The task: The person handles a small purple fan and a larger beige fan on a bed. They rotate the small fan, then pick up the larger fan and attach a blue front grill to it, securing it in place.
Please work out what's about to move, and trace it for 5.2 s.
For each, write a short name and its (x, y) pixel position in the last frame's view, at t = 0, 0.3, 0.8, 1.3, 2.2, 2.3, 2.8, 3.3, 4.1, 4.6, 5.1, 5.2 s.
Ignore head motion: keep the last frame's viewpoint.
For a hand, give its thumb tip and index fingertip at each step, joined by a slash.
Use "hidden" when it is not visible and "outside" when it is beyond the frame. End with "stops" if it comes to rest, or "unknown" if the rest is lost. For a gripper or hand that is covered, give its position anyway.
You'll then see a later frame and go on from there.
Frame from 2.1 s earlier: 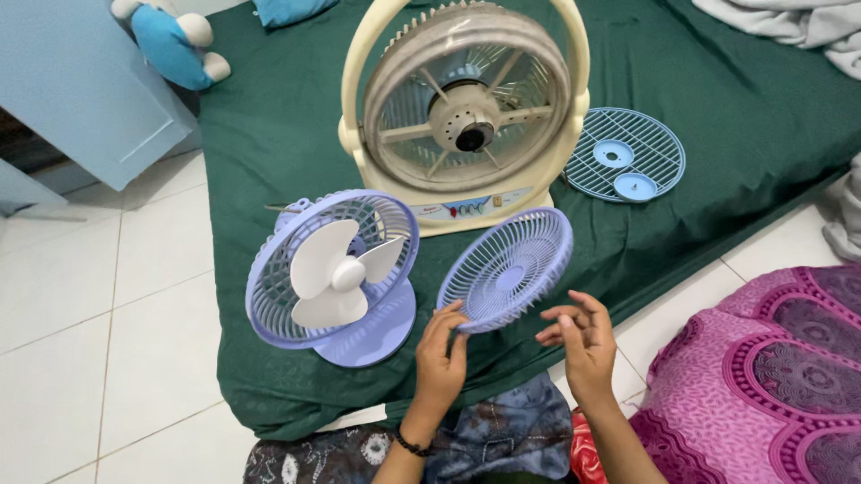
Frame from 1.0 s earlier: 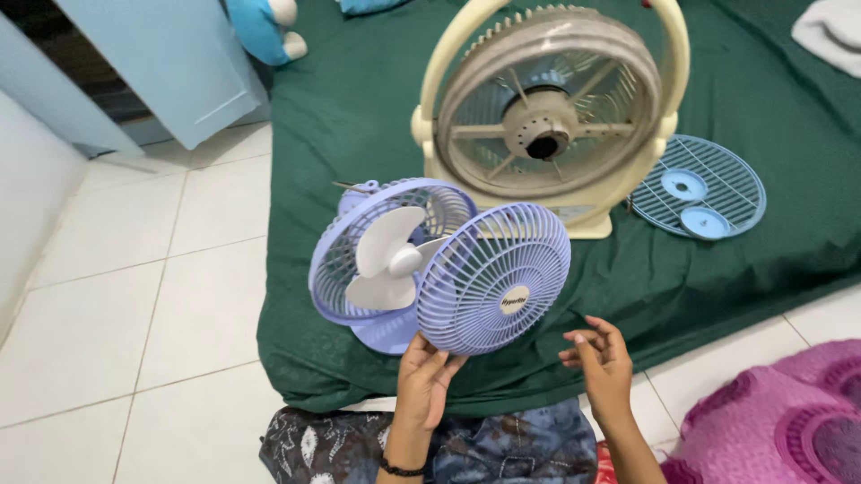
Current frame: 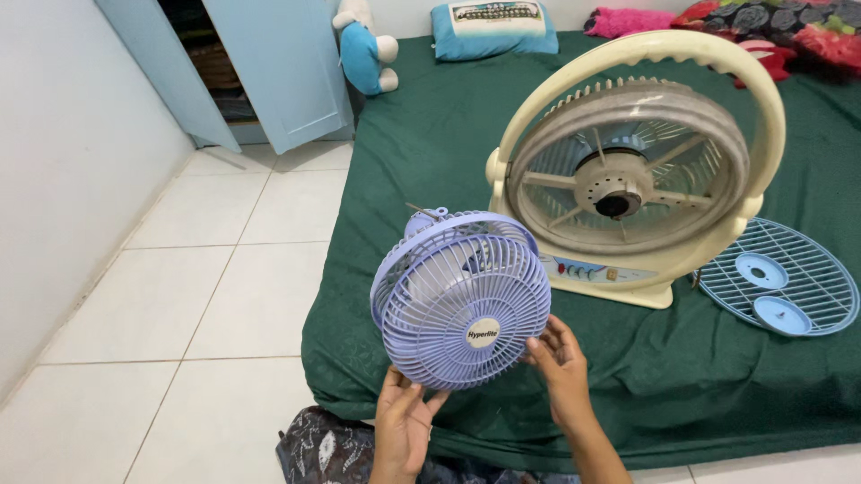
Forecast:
purple front fan grill: (468, 313) (463, 309) (466, 295) (463, 293) (466, 286) stops
left hand: (418, 380)/(413, 354) (409, 375)/(392, 348) (429, 359)/(380, 328) (430, 353)/(377, 324) (425, 348)/(379, 318) (422, 346)/(376, 317) (422, 345)/(377, 315) (423, 353)/(380, 327) (417, 347)/(378, 319) stops
right hand: (533, 339)/(540, 314) (526, 334)/(530, 311) (524, 322)/(525, 305) (518, 323)/(521, 304) (524, 314)/(531, 292) (524, 314)/(532, 290) (522, 312)/(531, 287) (523, 310)/(540, 278) stops

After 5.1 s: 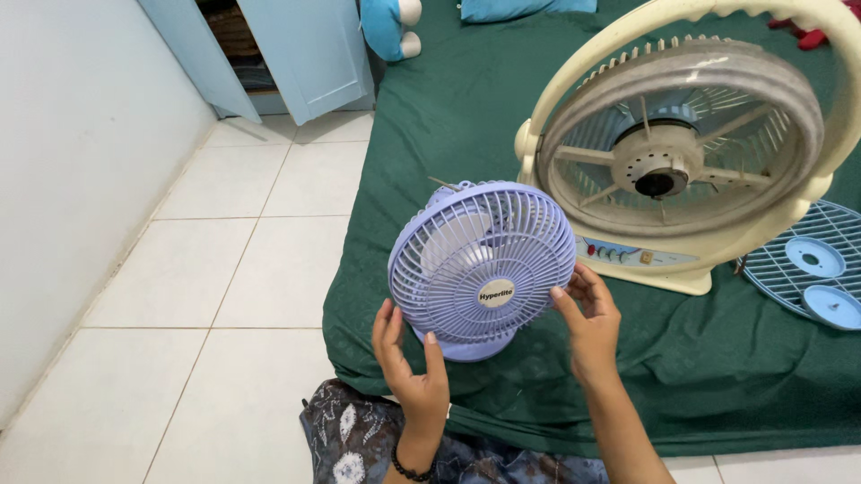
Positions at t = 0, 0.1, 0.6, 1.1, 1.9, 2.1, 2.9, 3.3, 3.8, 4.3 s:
purple front fan grill: (484, 268) (482, 268) (479, 270) (482, 288) (509, 303) (498, 295) (491, 276) (491, 267) (483, 264) (471, 264)
left hand: (430, 335)/(397, 309) (430, 333)/(395, 307) (442, 308)/(380, 272) (456, 306)/(385, 273) (435, 365)/(394, 316) (458, 351)/(398, 321) (456, 325)/(399, 307) (459, 323)/(397, 296) (443, 314)/(388, 285) (421, 302)/(377, 269)
right hand: (555, 291)/(570, 262) (550, 291)/(567, 262) (545, 291)/(559, 264) (551, 301)/(563, 276) (597, 306)/(588, 269) (588, 299)/(572, 270) (542, 286)/(562, 252) (550, 283)/(573, 249) (550, 276)/(577, 239) (533, 291)/(568, 240)

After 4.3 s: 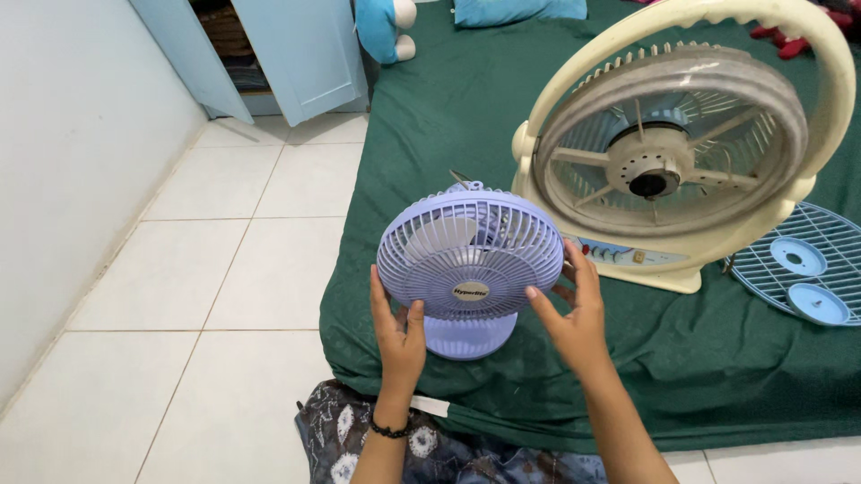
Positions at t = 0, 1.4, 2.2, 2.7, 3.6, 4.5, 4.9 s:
purple front fan grill: (470, 263) (499, 297) (505, 291) (496, 284) (492, 277) stops
left hand: (420, 301)/(376, 269) (440, 346)/(398, 308) (412, 326)/(388, 300) (414, 315)/(395, 289) (420, 300)/(405, 273) (420, 296)/(388, 272) (433, 294)/(397, 269)
right hand: (530, 290)/(565, 240) (559, 320)/(578, 280) (574, 321)/(579, 281) (565, 311)/(570, 273) (560, 303)/(564, 267) (544, 293)/(568, 257) (544, 293)/(566, 263)

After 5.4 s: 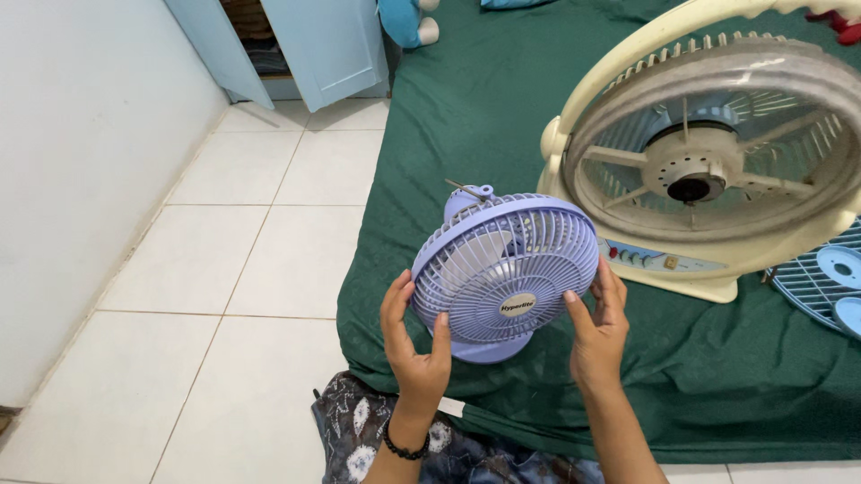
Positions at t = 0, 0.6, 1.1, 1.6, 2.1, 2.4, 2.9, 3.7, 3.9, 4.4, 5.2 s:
purple front fan grill: (507, 278) (506, 279) (504, 276) (504, 280) (504, 284) (513, 281) (506, 281) (507, 281) (509, 282) (499, 283) (487, 284)
left hand: (442, 314)/(411, 285) (437, 314)/(410, 284) (434, 313)/(413, 281) (443, 311)/(415, 280) (443, 311)/(414, 285) (453, 317)/(424, 288) (451, 319)/(416, 286) (445, 315)/(415, 282) (446, 316)/(415, 282) (439, 312)/(404, 281) (554, 287)/(552, 247)
right hand: (566, 297)/(598, 258) (568, 296)/(601, 258) (565, 295)/(599, 256) (567, 294)/(599, 259) (569, 302)/(598, 268) (582, 300)/(607, 269) (581, 300)/(603, 269) (582, 301)/(606, 266) (581, 303)/(606, 268) (567, 308)/(596, 273) (550, 296)/(576, 263)

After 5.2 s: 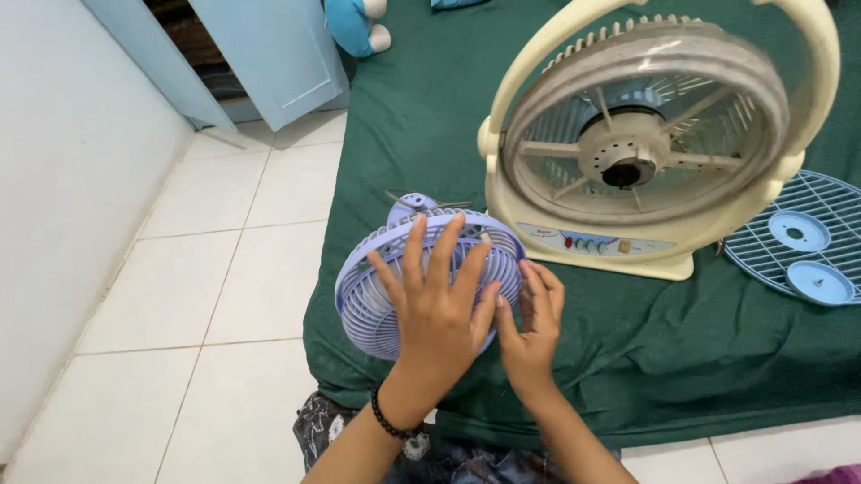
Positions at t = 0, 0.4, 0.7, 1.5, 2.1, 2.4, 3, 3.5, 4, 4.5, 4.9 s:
purple front fan grill: (430, 294) (437, 297) (437, 300) (496, 314) (467, 280) (465, 275) (458, 271) (456, 277) (450, 280) (452, 279) (459, 286)
small purple desk fan: (429, 272) (439, 272) (437, 275) (442, 279) (438, 280) (441, 279) (442, 279) (439, 278) (436, 282) (439, 282) (453, 282)
left hand: (493, 291)/(484, 252) (474, 300)/(471, 284) (412, 338)/(347, 331) (438, 372)/(378, 346) (409, 334)/(351, 308) (406, 322)/(356, 291) (388, 312)/(349, 281) (381, 319)/(348, 286) (381, 309)/(347, 273) (412, 254)/(405, 228) (405, 264)/(412, 242)
right hand: (500, 298)/(522, 263) (504, 295)/(521, 263) (507, 298)/(522, 267) (546, 329)/(568, 269) (534, 302)/(555, 262) (530, 293)/(552, 251) (526, 292)/(552, 250) (530, 295)/(549, 249) (526, 287)/(543, 241) (514, 290)/(541, 238) (507, 301)/(536, 247)

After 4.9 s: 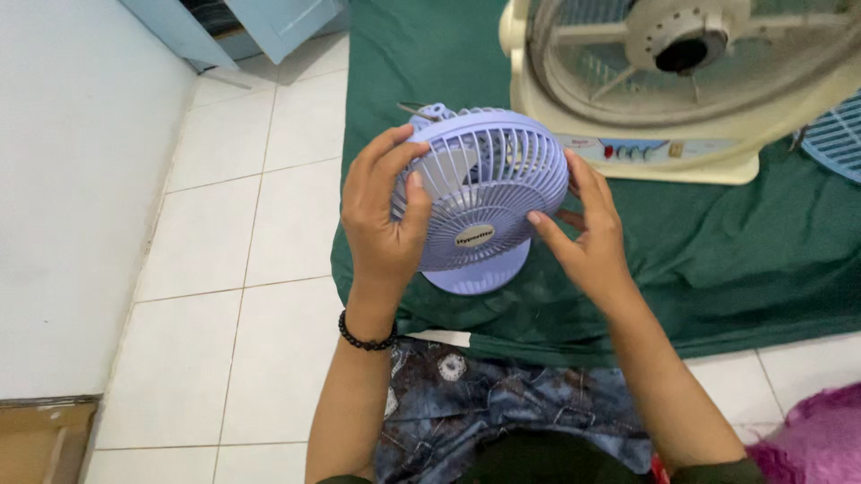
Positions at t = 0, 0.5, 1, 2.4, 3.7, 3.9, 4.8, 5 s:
purple front fan grill: (479, 200) (481, 203) (479, 217) (474, 201) (441, 204) (443, 204) stops
small purple desk fan: (474, 195) (474, 192) (463, 185) (462, 193) (435, 198) (433, 199) (421, 197) (423, 195)
left hand: (415, 176)/(422, 149) (447, 191)/(431, 157) (450, 231)/(409, 195) (428, 261)/(377, 232) (380, 248)/(337, 221) (386, 248)/(332, 222) (384, 183)/(349, 145) (390, 147)/(388, 107)
right hand: (533, 217)/(569, 151) (520, 234)/(575, 156) (524, 240)/(572, 170) (532, 226)/(579, 151) (511, 247)/(550, 190) (514, 247)/(556, 191) (513, 239)/(560, 186) (513, 235)/(558, 181)

